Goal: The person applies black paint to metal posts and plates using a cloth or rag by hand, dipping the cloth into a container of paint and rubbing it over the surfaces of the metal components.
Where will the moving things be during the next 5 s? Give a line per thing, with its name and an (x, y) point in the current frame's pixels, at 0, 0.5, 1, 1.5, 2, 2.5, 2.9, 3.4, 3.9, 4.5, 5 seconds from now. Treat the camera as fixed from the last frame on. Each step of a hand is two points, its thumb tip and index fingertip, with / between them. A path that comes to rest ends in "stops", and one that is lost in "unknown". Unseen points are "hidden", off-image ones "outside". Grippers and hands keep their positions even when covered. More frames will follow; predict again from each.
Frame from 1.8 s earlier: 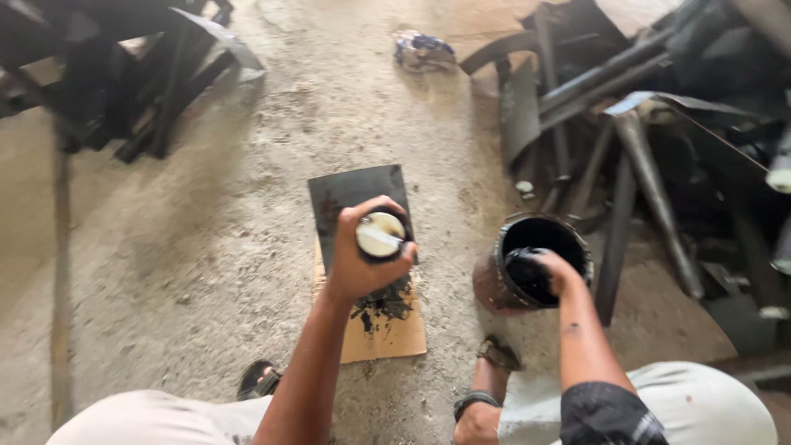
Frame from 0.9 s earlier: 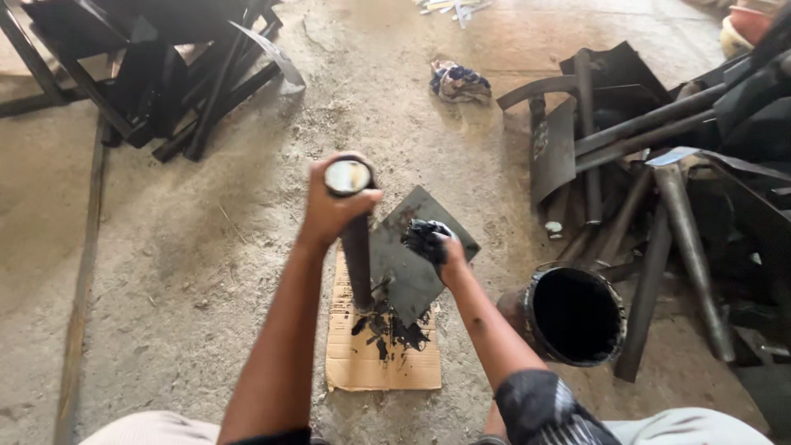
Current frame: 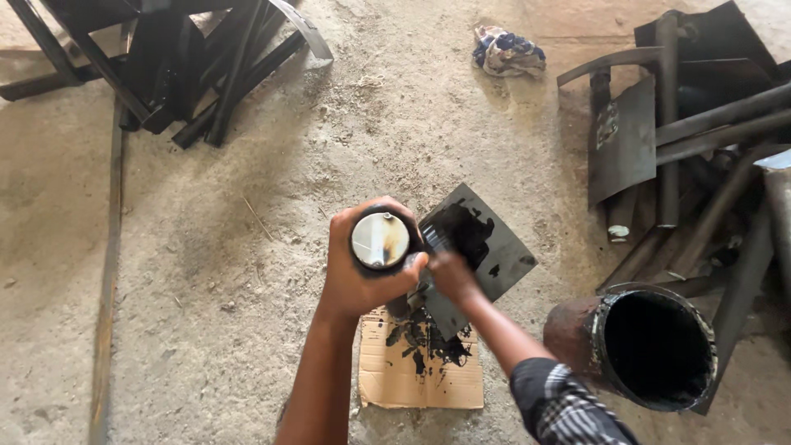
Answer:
metal hoe with pipe handle: (426, 272) (423, 271) (439, 268) (420, 266) (430, 262) (421, 302) (417, 303) (394, 286) (375, 263) (355, 278) (374, 285)
black paint-soaked rag: (438, 244) (468, 211) (491, 199) (518, 184) (481, 209) (521, 256) (443, 324) (465, 267) (424, 277) (427, 294) (417, 280)
left hand: (422, 258)/(416, 233) (419, 251)/(413, 229) (438, 259)/(430, 235) (420, 243)/(412, 219) (414, 230)/(405, 213) (424, 232)/(412, 219) (425, 237)/(411, 221) (391, 242)/(375, 228) (352, 215)/(336, 208) (312, 202)/(291, 197) (317, 235)/(300, 227)
right hand: (439, 268)/(437, 262) (468, 231)/(468, 231) (441, 249)/(440, 248) (501, 202)/(493, 181) (475, 229)/(469, 213) (514, 272)/(513, 252) (444, 327)/(445, 334) (451, 287)/(447, 280) (426, 296)/(419, 288) (443, 314)/(440, 314) (413, 283)/(417, 272)

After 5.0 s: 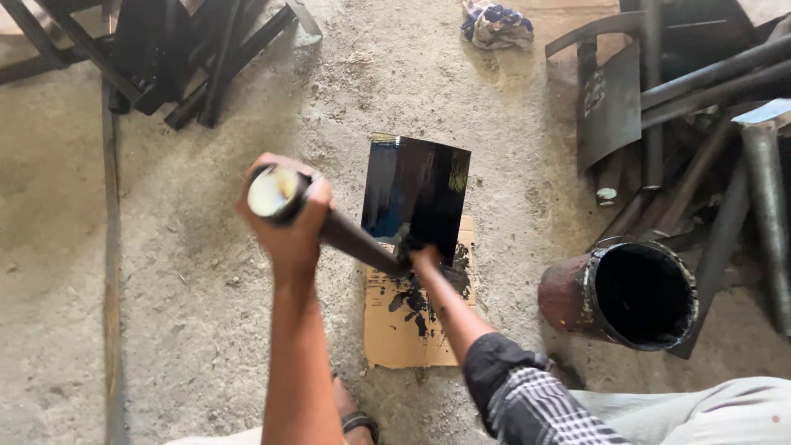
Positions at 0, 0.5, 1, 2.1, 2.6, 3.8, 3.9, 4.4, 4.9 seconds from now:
metal hoe with pipe handle: (377, 229) (387, 219) (394, 218) (439, 216) (494, 223) (441, 214) (443, 215) (442, 199) (397, 213)
black paint-soaked rag: (414, 250) (422, 255) (408, 253) (460, 262) (431, 238) (449, 262) (448, 259) (434, 259) (430, 258)
paint-stained cardboard sheet: (418, 299) (418, 299) (418, 299) (436, 291) (440, 278) (447, 284) (455, 273) stops
left hand: (320, 184)/(303, 178) (342, 181)/(328, 176) (346, 193)/(331, 187) (404, 133)/(377, 149) (555, 315)/(537, 307) (449, 74)/(432, 71) (449, 62)/(428, 58) (468, 41)/(449, 36) (505, 50)/(458, 40)
right hand: (410, 252)/(413, 242) (420, 261)/(412, 254) (408, 269)/(403, 267) (472, 247)/(463, 239) (437, 244)/(439, 240) (447, 262)/(454, 259) (446, 264)/(449, 257) (431, 260)/(439, 256) (430, 260)/(425, 261)

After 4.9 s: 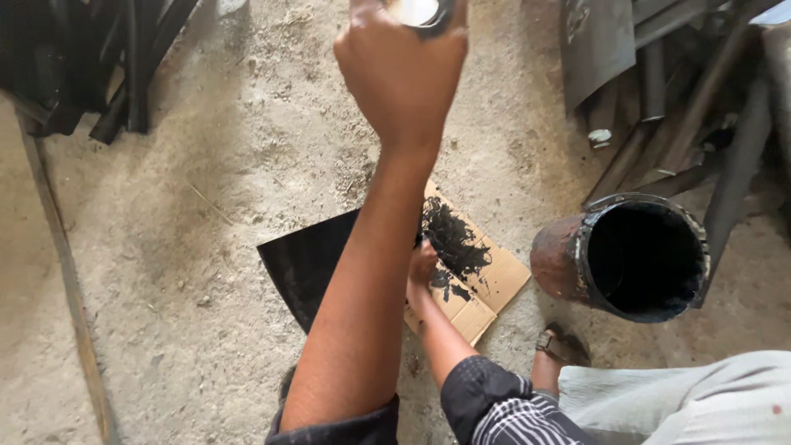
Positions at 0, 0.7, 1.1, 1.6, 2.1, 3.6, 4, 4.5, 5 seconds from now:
metal hoe with pipe handle: (340, 253) (403, 243) (363, 279) (381, 280) (354, 267) (395, 274) (319, 294) (307, 310) (324, 283)
black paint-soaked rag: (423, 241) (442, 259) (420, 228) (447, 229) (425, 256) (405, 272) (473, 273) (500, 281) (495, 269)
left hand: outside (422, 32)/(374, 11) (266, 251)/(241, 261) (371, 142)/(329, 130) (504, 19)/outside (402, 60)/(336, 40) (113, 199)/(71, 198) (41, 280)/outside (349, 262)/(352, 264)
right hand: (422, 244)/(418, 245) (443, 250)/(442, 251) (421, 231)/(427, 222) (436, 231)/(443, 226) (423, 254)/(435, 251) (410, 253)/(410, 249) (475, 261)/(470, 255) (508, 265)/(505, 262) (485, 266)/(483, 264)

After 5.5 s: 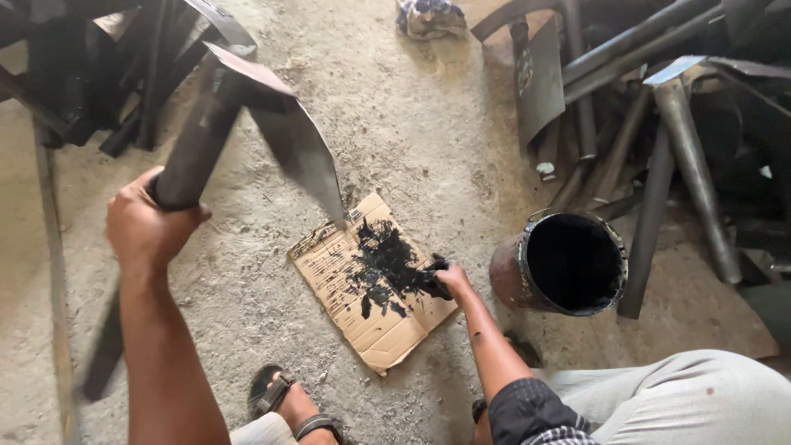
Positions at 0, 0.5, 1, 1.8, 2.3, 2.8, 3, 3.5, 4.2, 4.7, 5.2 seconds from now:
metal hoe with pipe handle: (216, 148) (278, 181) (302, 193) (352, 184) (352, 194) (340, 210) (322, 208) (315, 237) (354, 209) (380, 212) (418, 207)
black paint-soaked rag: (435, 274) (523, 244) (498, 243) (361, 141) (377, 154) (343, 97) (394, 161) (372, 193) (441, 184) (370, 120) (347, 103)
left hand: (211, 212)/(198, 187) (280, 222)/(269, 206) (258, 179)/(258, 174) (337, 174)/(326, 164) (327, 161)/(328, 162) (312, 173)/(317, 169) (295, 173)/(298, 167) (291, 193)/(292, 183) (318, 164)/(324, 159) (358, 172)/(361, 172) (394, 187)/(390, 177)
right hand: (433, 268)/(430, 258) (538, 236)/(525, 226) (512, 233)/(495, 217) (382, 163)/(349, 127) (393, 190)/(366, 154) (367, 114)/(355, 86) (393, 168)/(373, 151) (390, 198)/(354, 178) (455, 176)/(426, 161) (401, 136)/(362, 117) (383, 107)/(346, 93)

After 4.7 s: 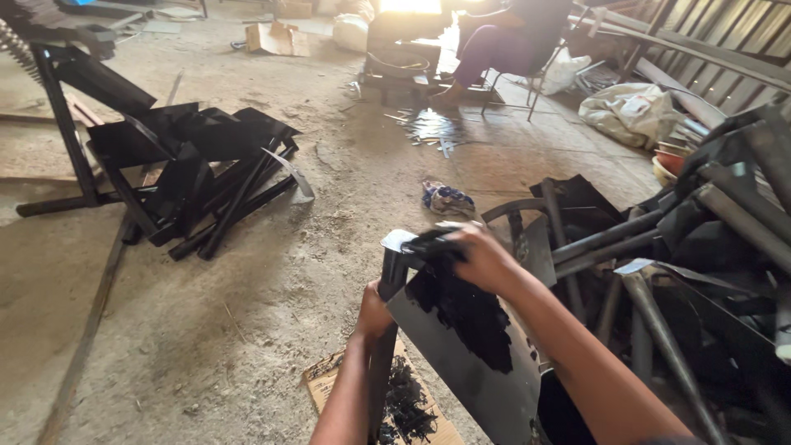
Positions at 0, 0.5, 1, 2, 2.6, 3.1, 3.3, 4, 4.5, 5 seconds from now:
metal hoe with pipe handle: (420, 321) (449, 324) (437, 310) (404, 330) (379, 342) (386, 336) (379, 315) (386, 279) (383, 275) (389, 274)
black paint-soaked rag: (435, 250) (421, 238) (477, 278) (464, 240) (409, 236) (432, 232) (487, 298) (495, 306) (505, 293) (472, 311)
left hand: (410, 288)/(411, 289) (433, 304)/(431, 297) (422, 293)/(417, 283) (383, 293)/(386, 295) (361, 295)/(365, 293) (363, 286)/(367, 281) (362, 282)/(366, 276) (365, 257)/(365, 256) (363, 276)/(360, 271) (371, 270)/(366, 267)
right hand: (453, 263)/(431, 247) (443, 245)/(422, 233) (486, 292)/(475, 265) (468, 256)/(460, 240) (424, 255)/(408, 238) (448, 254)/(443, 234) (495, 308)/(486, 296) (505, 323)/(495, 302) (501, 302)/(501, 291) (481, 333)/(468, 321)

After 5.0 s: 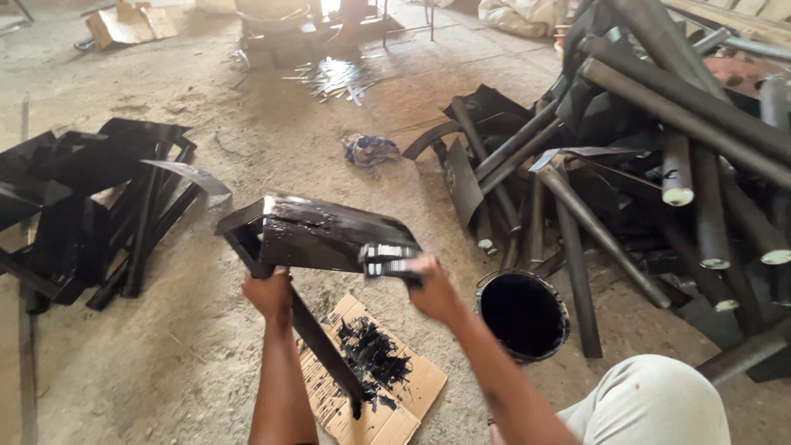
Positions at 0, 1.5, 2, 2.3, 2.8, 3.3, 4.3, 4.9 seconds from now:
metal hoe with pipe handle: (303, 257) (313, 342) (292, 356) (289, 354) (285, 352) (287, 344) (315, 312) (344, 320)
black paint-soaked rag: (393, 262) (412, 315) (360, 345) (360, 337) (149, 342) (173, 342) (423, 314) (379, 324)
left hand: (281, 261)/(275, 259) (250, 329)/(238, 315) (159, 324)/(149, 318) (150, 315)/(147, 311) (37, 348)/(92, 299) (76, 305)/(124, 276) (229, 211)/(231, 216) (218, 302)/(210, 282)
right hand: (408, 280)/(393, 273) (428, 309)/(404, 293) (363, 342)/(353, 332) (356, 332)/(350, 334) (158, 360)/(154, 331) (181, 380)/(160, 347) (415, 313)/(421, 305) (376, 313)/(366, 309)

